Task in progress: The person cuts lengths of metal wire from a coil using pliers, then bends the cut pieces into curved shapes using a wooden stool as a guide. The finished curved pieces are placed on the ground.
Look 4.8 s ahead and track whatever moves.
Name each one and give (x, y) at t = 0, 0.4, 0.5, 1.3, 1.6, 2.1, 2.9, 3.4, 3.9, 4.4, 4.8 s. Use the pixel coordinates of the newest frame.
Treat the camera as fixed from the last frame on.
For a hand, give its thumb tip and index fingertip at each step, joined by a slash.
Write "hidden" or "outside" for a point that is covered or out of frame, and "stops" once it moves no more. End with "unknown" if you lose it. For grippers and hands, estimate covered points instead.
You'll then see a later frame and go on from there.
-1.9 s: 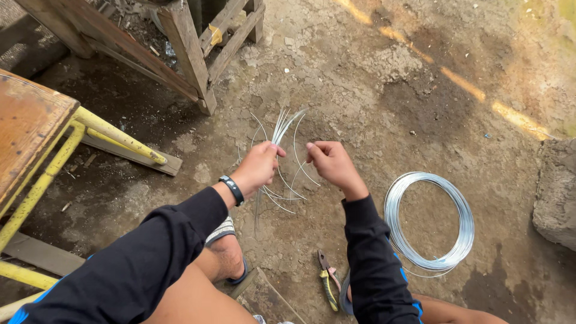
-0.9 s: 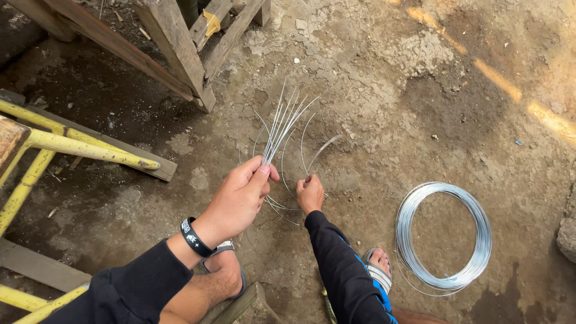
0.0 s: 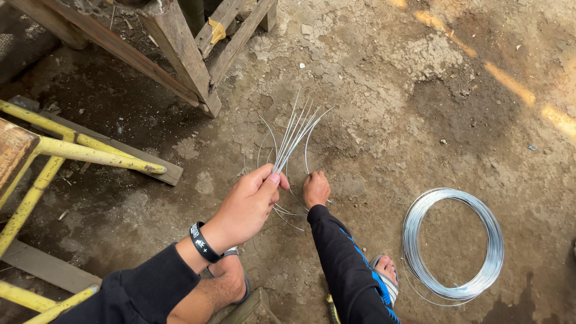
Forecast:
bundle of cut silver wires: (274, 176) (272, 177) (270, 176) (284, 163) (279, 159) (271, 161) (267, 158) (271, 160) (282, 165) (278, 162) (274, 158)
few curved silver wire pieces: (311, 178) (312, 176) (308, 163) (289, 155) hidden hidden hidden hidden hidden hidden hidden
small bunch of curved silver wires: (281, 211) (281, 211) (281, 211) (281, 211) (281, 211) (281, 211) (281, 211) (281, 211) (281, 211) (276, 209) (269, 207)
left hand: (277, 176)/(285, 189) (276, 178)/(284, 191) (274, 177)/(282, 190) (288, 159)/(285, 176) (281, 156)/(278, 176) (273, 160)/(273, 180) (270, 160)/(273, 180) (273, 162)/(274, 182) (286, 164)/(284, 183) (281, 165)/(279, 183) (276, 160)/(275, 180)
right hand: (309, 176)/(311, 178) (310, 179)/(313, 176) (310, 179)/(313, 177) (279, 197)/(276, 196) (289, 188)/(293, 190) (285, 183)/(288, 182) (261, 170)/(269, 170) (304, 167)/(302, 166) (311, 176)/(308, 177) (262, 202)/(267, 194) (251, 201)/(262, 181)

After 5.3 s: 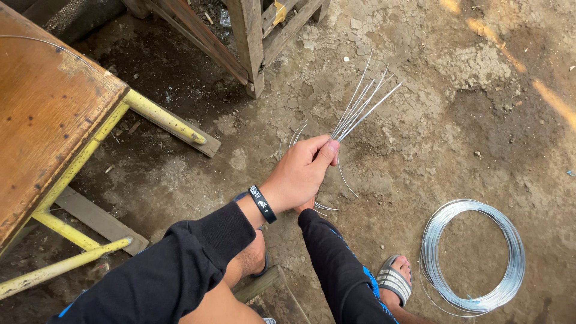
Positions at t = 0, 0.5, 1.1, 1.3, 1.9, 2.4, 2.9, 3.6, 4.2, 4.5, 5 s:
bundle of cut silver wires: (331, 142) (334, 144) (312, 143) (340, 154) (326, 137) (326, 138) (320, 138) (326, 142) stops
curved silver wire piece: (339, 165) (339, 165) (339, 165) (339, 165) (339, 165) (340, 150) (339, 155) (340, 156) (343, 152) (343, 162) (345, 160)
small bunch of curved silver wires: (304, 191) (305, 188) (376, 188) hidden hidden hidden hidden hidden hidden hidden hidden
left hand: (336, 144)/(330, 164) (339, 146)/(332, 165) (317, 140)/(318, 155) (340, 141)/(339, 158) (329, 132)/(330, 150) (332, 135)/(329, 155) (326, 135)/(322, 154) (334, 141)/(327, 159) (335, 143)/(329, 160) (333, 142)/(327, 159) (328, 140)/(327, 157)
right hand: (279, 180)/(291, 162) (278, 183)/(289, 164) (344, 167)/(339, 169) (348, 172)/(341, 165) (350, 183)/(353, 180) (348, 188)/(349, 187) (359, 196)/(361, 193) (357, 198)/(359, 198) (347, 200)/(354, 187) (344, 212)/(353, 198) (349, 203)/(351, 202)

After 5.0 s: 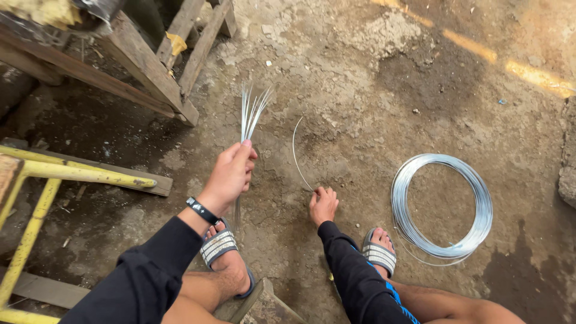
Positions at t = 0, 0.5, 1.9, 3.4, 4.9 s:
bundle of cut silver wires: (245, 148) (259, 150) (295, 203) (236, 142) outside
curved silver wire piece: (294, 156) (275, 148) hidden hidden hidden
left hand: (247, 144)/(254, 160) (257, 129)/(269, 146) (291, 204)/(285, 209) (222, 133)/(238, 149) (164, 204)/(164, 199)
right hand: (313, 194)/(314, 193) (284, 191)/(283, 187) (300, 214)/(308, 211) (302, 174)/(278, 184) outside

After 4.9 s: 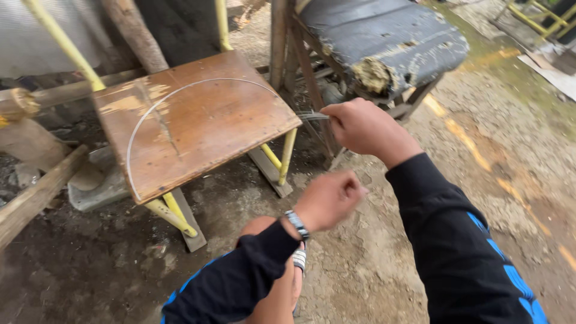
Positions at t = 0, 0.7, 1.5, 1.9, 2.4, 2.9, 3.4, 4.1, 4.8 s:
bundle of cut silver wires: (337, 117) (321, 97) (317, 106) (313, 103) (305, 114) (295, 139) (303, 117) (309, 98) (308, 99)
left hand: (361, 195)/(350, 194) (246, 159)/(232, 137) (246, 164)/(233, 139) (247, 162)/(234, 136) (263, 137)/(249, 115) (292, 141)/(288, 141) (271, 128)/(269, 126) (261, 134)/(262, 127) (253, 133)/(251, 130)
right hand: (332, 120)/(321, 113) (285, 112)/(281, 117) (278, 133)/(281, 134) (275, 124)/(279, 125) (275, 130)/(279, 131) (297, 142)/(303, 147) (285, 123)/(287, 124) (277, 124)/(275, 125) (276, 124)/(275, 125)

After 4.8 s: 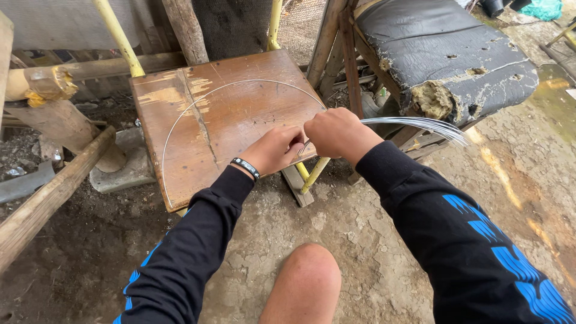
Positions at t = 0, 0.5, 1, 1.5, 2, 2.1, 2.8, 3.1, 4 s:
bundle of cut silver wires: (369, 121) (366, 125) (352, 118) (363, 115) (389, 117) (391, 118) (389, 122) (388, 121) (380, 113)
left hand: (302, 147)/(299, 143) (306, 140)/(310, 133) (301, 138)/(306, 132) (350, 132)/(342, 114) (356, 108)/(336, 116) (354, 109)/(334, 118) (355, 111)/(338, 117) (353, 111)/(337, 116) (348, 104)/(329, 110)
right hand: (326, 141)/(324, 141) (312, 138)/(316, 136) (351, 119)/(351, 123) (352, 120)/(351, 122) (450, 125)/(434, 133) (483, 148)/(453, 144) (465, 166)/(458, 156) (444, 156)/(437, 149) (494, 114)/(469, 106)

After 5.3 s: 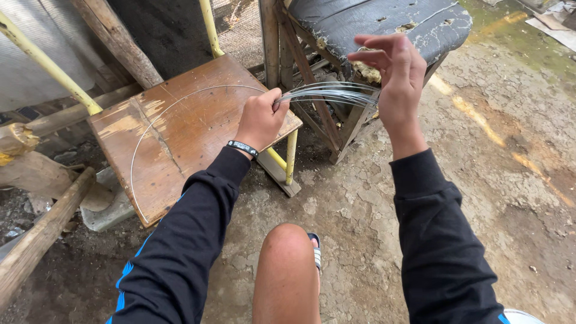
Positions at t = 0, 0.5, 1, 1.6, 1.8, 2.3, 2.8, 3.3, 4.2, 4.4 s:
bundle of cut silver wires: (322, 93) (330, 127) (318, 109) (306, 98) (308, 98) (326, 100) (323, 104) (325, 96) (373, 126) (393, 134)
left hand: (289, 99)/(276, 108) (330, 118)/(320, 120) (307, 113)/(300, 122) (281, 108)/(271, 126) (279, 107)/(272, 124) (293, 118)/(289, 112) (298, 108)/(288, 118) (289, 103)/(278, 119) (341, 109)/(323, 119) (367, 113)/(346, 122)
right hand: (403, 38)/(368, 45) (340, 134)/(334, 129) (334, 111)/(338, 116) (312, 100)/(306, 100) (310, 101)/(307, 101) (302, 110)/(296, 110) (306, 110)/(302, 109) (313, 105)/(309, 106) (402, 142)/(399, 153) (432, 157)/(422, 169)

